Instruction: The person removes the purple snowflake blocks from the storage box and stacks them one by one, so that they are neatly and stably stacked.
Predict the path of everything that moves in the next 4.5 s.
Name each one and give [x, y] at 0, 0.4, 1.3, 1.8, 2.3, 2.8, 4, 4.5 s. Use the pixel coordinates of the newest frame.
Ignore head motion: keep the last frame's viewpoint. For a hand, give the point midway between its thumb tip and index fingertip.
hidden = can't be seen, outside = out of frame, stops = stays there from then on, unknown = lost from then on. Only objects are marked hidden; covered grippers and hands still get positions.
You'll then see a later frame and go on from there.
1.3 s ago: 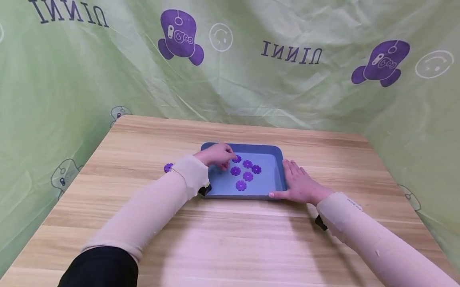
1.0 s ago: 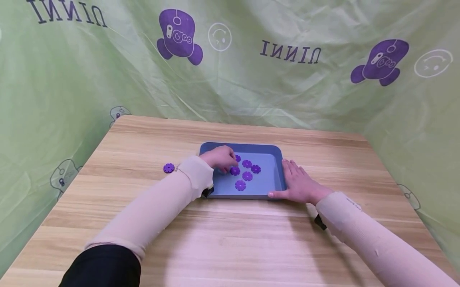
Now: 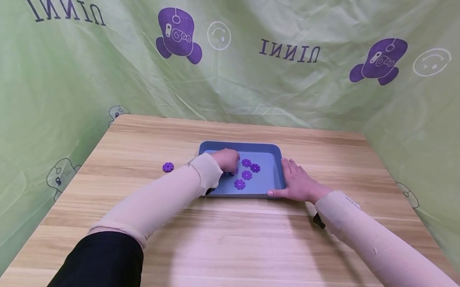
purple snowflake block: [234, 171] [233, 169] [200, 149] [184, 147] [163, 148] [156, 155] [165, 166] [167, 166]
left hand: [234, 170] [231, 164] [196, 148] [182, 147] [161, 147] [152, 153] [160, 163] [163, 163]

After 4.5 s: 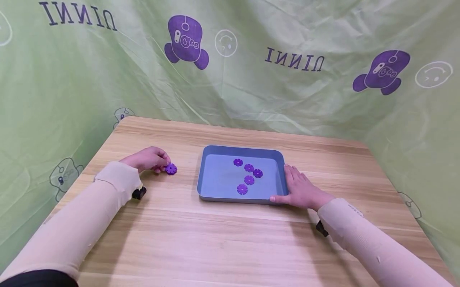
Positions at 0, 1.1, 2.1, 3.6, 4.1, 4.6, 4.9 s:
left hand: [167, 165] [166, 166] [168, 172] [174, 172] [172, 161] [167, 163] [167, 166]

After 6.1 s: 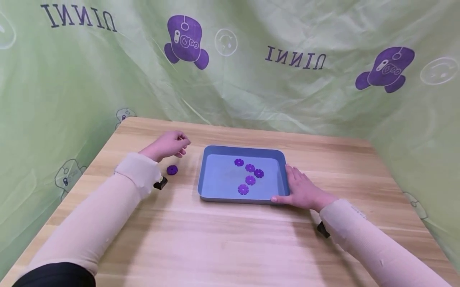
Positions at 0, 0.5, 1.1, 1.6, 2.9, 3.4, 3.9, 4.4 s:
light purple snowflake block: [243, 189] [243, 189] [243, 189] [243, 189] [244, 189] [240, 188] [233, 165] [217, 154]
left hand: [188, 143] [205, 135] [238, 158] [244, 176] [245, 192] [239, 184] [230, 163] [213, 152]

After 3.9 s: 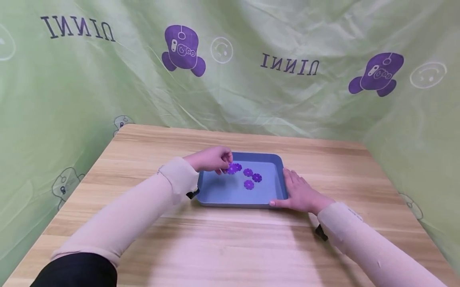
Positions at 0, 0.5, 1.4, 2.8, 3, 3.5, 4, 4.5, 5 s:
light purple snowflake block: [231, 169] [215, 158] [186, 156] [169, 174] stops
left hand: [228, 167] [211, 157] [182, 154] [165, 172] [165, 173] [165, 172] [165, 172] [165, 171] [167, 160]

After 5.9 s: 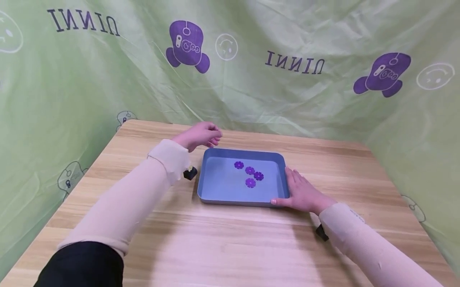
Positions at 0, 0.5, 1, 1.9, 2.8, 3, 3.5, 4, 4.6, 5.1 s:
purple snowflake block: [239, 165] [239, 165] [239, 165] [239, 167] [227, 151] [223, 154] [210, 151] [195, 148] [175, 156] [169, 162]
left hand: [221, 135] [239, 146] [238, 162] [240, 168] [226, 150] [221, 152] [206, 150] [190, 148] [171, 154] [165, 159]

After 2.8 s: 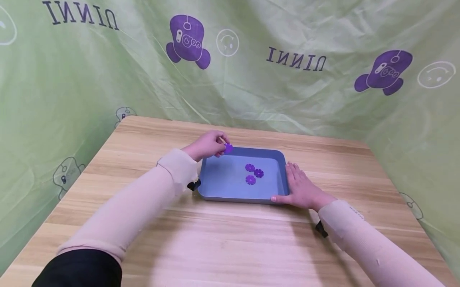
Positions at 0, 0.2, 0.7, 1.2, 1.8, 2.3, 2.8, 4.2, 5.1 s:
purple snowflake block: [228, 148] [224, 151] [211, 148] [195, 145] [175, 153] [169, 158] [170, 164] stops
left hand: [226, 147] [222, 149] [207, 147] [191, 145] [171, 151] [165, 156] [166, 162] [167, 164] [174, 169]

